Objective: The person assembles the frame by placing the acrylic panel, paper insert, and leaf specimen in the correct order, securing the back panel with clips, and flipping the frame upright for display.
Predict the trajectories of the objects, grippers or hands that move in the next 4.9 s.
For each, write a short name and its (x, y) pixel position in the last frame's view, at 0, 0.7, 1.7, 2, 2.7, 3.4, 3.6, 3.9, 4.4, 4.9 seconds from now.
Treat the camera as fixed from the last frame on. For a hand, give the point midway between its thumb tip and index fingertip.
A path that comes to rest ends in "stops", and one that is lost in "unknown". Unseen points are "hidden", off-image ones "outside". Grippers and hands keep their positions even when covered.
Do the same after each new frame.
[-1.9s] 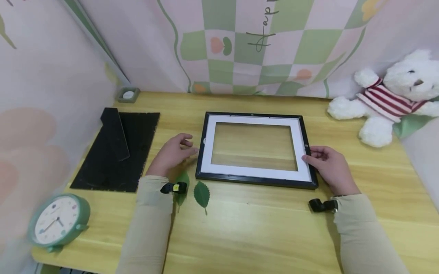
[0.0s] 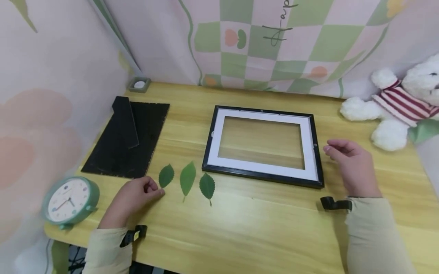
small oval green leaf: (166, 176) (165, 174) (211, 141) (225, 134) (239, 131) (238, 134) stops
left hand: (169, 192) (166, 188) (215, 158) (228, 150) (244, 148) (244, 151) (243, 151) (241, 151) (240, 146) (223, 155)

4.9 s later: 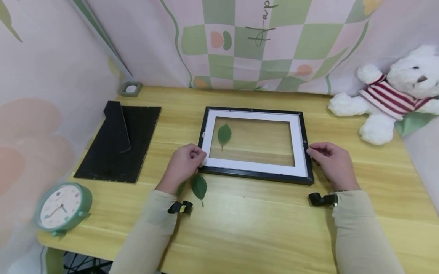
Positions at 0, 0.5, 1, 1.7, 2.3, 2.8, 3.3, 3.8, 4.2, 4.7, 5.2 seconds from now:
long light green leaf: (182, 186) (182, 186) (178, 178) (178, 176) (210, 162) (237, 153) (251, 145) (255, 139) (254, 138) stops
left hand: (214, 155) (191, 159) (192, 165) (191, 160) (222, 145) (247, 136) (263, 129) (268, 124) (266, 123) (261, 117) (244, 119)

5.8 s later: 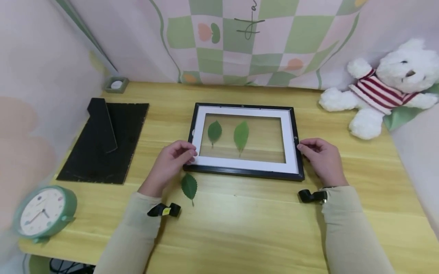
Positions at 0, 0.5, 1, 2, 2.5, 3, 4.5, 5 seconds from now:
dark green serrated leaf: (189, 186) (189, 186) (187, 188) (232, 146) (258, 130) (272, 131) (267, 136) (267, 136)
left hand: (204, 150) (191, 172) (193, 176) (247, 134) (271, 119) (283, 124) (211, 120) (199, 139)

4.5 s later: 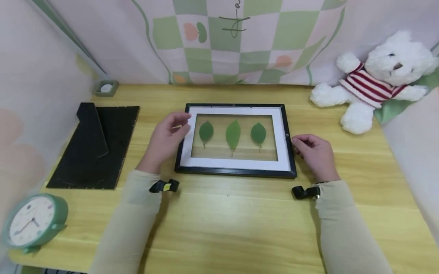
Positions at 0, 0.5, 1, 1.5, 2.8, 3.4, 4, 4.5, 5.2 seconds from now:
black back panel with stand: (95, 146) (95, 146) (95, 146) (95, 146) (101, 146) (103, 131) (138, 120) (168, 128) (197, 140)
left hand: (200, 121) (190, 140) (188, 138) (174, 126) (109, 138) (105, 123) (141, 112) (175, 119) (206, 136)
right hand: (301, 139) (300, 140) (300, 139) (301, 139) (301, 141) (303, 141) (304, 133) (269, 145) (251, 155)

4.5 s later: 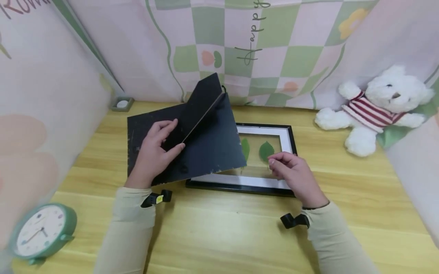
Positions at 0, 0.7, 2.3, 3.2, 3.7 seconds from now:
black back panel with stand: (185, 141) (212, 153) (252, 179) (245, 115) (245, 103)
left hand: (190, 133) (219, 150) (209, 161) (205, 140) (218, 146)
right hand: (278, 161) (262, 169) (320, 150) (312, 143) (294, 144)

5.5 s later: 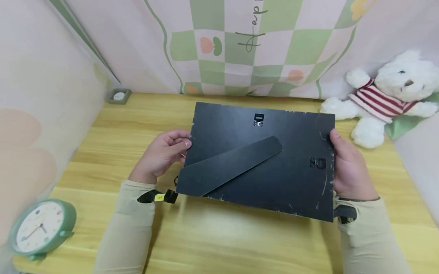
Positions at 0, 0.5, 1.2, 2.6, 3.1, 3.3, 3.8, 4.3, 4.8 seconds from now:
black back panel with stand: (259, 160) (249, 140) (252, 135) (257, 138) (260, 135) (255, 137) (247, 143) stops
left hand: (200, 141) (197, 129) (201, 129) (207, 132) (211, 135) (209, 136) (205, 140) (207, 141) (207, 144)
right hand: (335, 132) (326, 134) (321, 132) (318, 133) (321, 132) (315, 134) (305, 138) (306, 140) (304, 143)

